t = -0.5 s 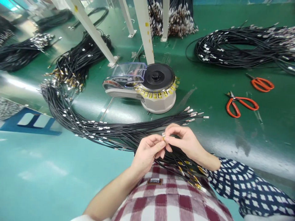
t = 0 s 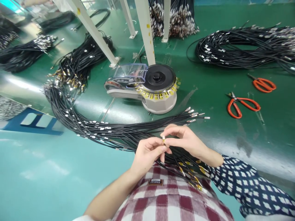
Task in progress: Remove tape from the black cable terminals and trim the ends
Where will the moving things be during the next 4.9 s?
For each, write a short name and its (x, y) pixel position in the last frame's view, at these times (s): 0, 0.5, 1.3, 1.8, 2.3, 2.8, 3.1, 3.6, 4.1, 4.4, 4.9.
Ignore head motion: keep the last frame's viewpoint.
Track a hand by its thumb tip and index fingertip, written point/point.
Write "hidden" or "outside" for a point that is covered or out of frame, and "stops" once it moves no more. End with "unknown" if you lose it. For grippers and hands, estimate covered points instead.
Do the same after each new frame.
black cable with metal connector: hidden hidden (190, 132) (176, 135) (165, 131) (167, 132) (167, 132) (167, 132) (167, 133) (167, 133) (166, 131)
piece of yellow tape: hidden hidden (197, 118) (180, 125) (170, 134) stops
left hand: (169, 146)/(167, 150) (170, 148)/(171, 152) (169, 132)/(172, 134) (176, 139)/(175, 139) (170, 137)/(167, 129) (171, 138)/(168, 131) (171, 138)/(168, 131) (172, 139)/(169, 132) (172, 139)/(169, 132) (171, 136)/(169, 132) (172, 139)/(165, 140)
right hand: (164, 141)/(163, 140) (168, 136)/(167, 140) (199, 121)/(197, 117) (182, 129)/(183, 126) (171, 134)/(173, 129) (169, 134)/(174, 130) (169, 134)/(175, 131) (170, 134)/(175, 133) (170, 133)/(175, 132) (170, 132)/(175, 133) (171, 132)/(177, 130)

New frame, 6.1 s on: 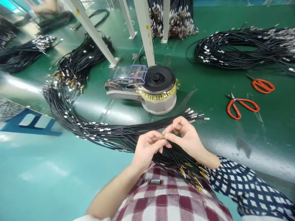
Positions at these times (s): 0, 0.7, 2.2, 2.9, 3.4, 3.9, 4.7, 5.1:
black cable with metal connector: hidden hidden (178, 142) (172, 137) stops
piece of yellow tape: hidden hidden hidden hidden (178, 84) (178, 82) (174, 137) (172, 141)
left hand: (167, 139)/(164, 142) (168, 139)/(166, 142) (179, 140)/(178, 147) (175, 143)/(174, 145) (176, 145)/(173, 145) (176, 144)/(174, 145) (174, 141)/(170, 131) (175, 143)/(171, 133)
right hand: (165, 134)/(175, 128) (170, 125)/(179, 122) (175, 136)/(175, 141) (178, 98)/(177, 100) (176, 75)/(178, 84) (181, 77)/(181, 79) (175, 138)/(177, 141) (173, 140)/(176, 143)

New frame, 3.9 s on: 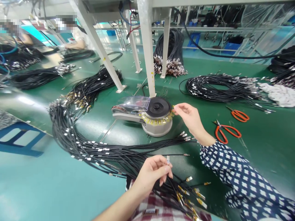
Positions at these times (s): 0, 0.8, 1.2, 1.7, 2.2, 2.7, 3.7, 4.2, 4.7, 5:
black cable with metal connector: hidden hidden hidden hidden hidden hidden hidden (184, 153) (165, 158) (166, 157)
piece of yellow tape: (173, 110) (170, 158) (168, 163) (168, 162) (167, 161) (165, 162) (164, 165) hidden hidden hidden
piece of yellow tape: hidden hidden hidden hidden hidden hidden hidden hidden (175, 157) (168, 161)
left hand: (172, 166)/(170, 168) (170, 162)/(166, 152) (171, 165)/(168, 154) (171, 164)/(168, 155) (171, 166)/(165, 164) (169, 164)/(166, 169) (169, 168)/(167, 170) (172, 168)/(180, 162) (171, 162)/(167, 158) (170, 162)/(169, 154)
right hand: (175, 107)/(175, 108) (171, 159)/(173, 162) (169, 161)/(172, 164) (168, 160)/(171, 164) (169, 160)/(169, 163) (166, 159)/(168, 164) (171, 149)/(170, 151) (189, 151)/(188, 152) (176, 157)/(180, 155) (169, 159)/(174, 157)

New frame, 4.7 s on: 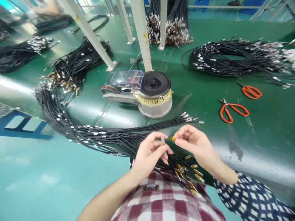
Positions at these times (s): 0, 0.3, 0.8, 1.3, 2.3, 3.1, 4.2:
black cable with metal connector: (163, 140) (164, 139) (165, 139) (165, 139) (164, 140) (162, 141) (172, 147)
piece of yellow tape: (174, 139) (166, 143) (165, 143) (165, 143) (164, 143) (162, 142) (172, 148)
left hand: (169, 144)/(166, 140) (168, 144)/(168, 136) (168, 145)/(169, 132) (169, 145)/(170, 133) (166, 144)/(161, 147) (165, 145)/(162, 149) (178, 153)/(172, 151)
right hand: (175, 139)/(179, 137) (167, 141)/(173, 139) (166, 140)/(172, 137) (165, 140)/(172, 138) (165, 140)/(174, 133) (162, 141)/(172, 133) (172, 143)/(173, 147)

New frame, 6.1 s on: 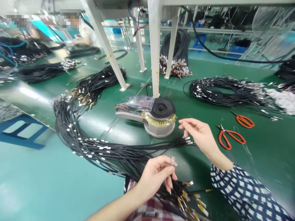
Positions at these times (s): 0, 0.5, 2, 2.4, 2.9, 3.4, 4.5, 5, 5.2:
piece of yellow tape: hidden (174, 116) (178, 158) (173, 164) (172, 164) (172, 164) (170, 162) (168, 164) (167, 165)
left hand: (177, 165)/(175, 167) (178, 168)/(176, 170) (175, 164)/(173, 155) (175, 167)/(172, 156) (175, 167)/(173, 157) (174, 165)/(174, 158) (172, 165)/(168, 169) (175, 170)/(167, 168) (172, 167)/(167, 170)
right hand: (181, 122)/(179, 123) (175, 116)/(175, 119) (179, 161)/(181, 164) (174, 163)/(177, 168) (173, 163)/(176, 168) (173, 162)/(176, 168) (170, 161)/(172, 166) (170, 163)/(173, 166) (168, 164)/(171, 167)

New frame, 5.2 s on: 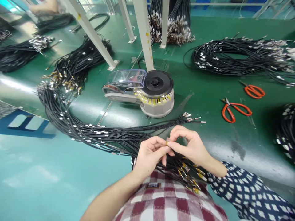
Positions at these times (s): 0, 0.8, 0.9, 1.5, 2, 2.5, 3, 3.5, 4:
black cable with metal connector: (168, 141) (183, 169) hidden hidden hidden hidden hidden hidden hidden
black cable with metal connector: hidden hidden hidden (199, 118) (181, 147) (173, 143) stops
piece of yellow tape: hidden hidden hidden hidden hidden (180, 139) (174, 146) stops
left hand: (172, 146)/(168, 148) (183, 177)/(186, 167) (176, 156)/(178, 146) unknown
right hand: (168, 143)/(171, 146) (197, 116)/(195, 115) (200, 118)/(198, 117) (204, 120)/(197, 119) (183, 143)/(182, 140) (182, 139)/(182, 131) (176, 143)/(177, 134) (177, 144)/(177, 135) (177, 144)/(179, 137)

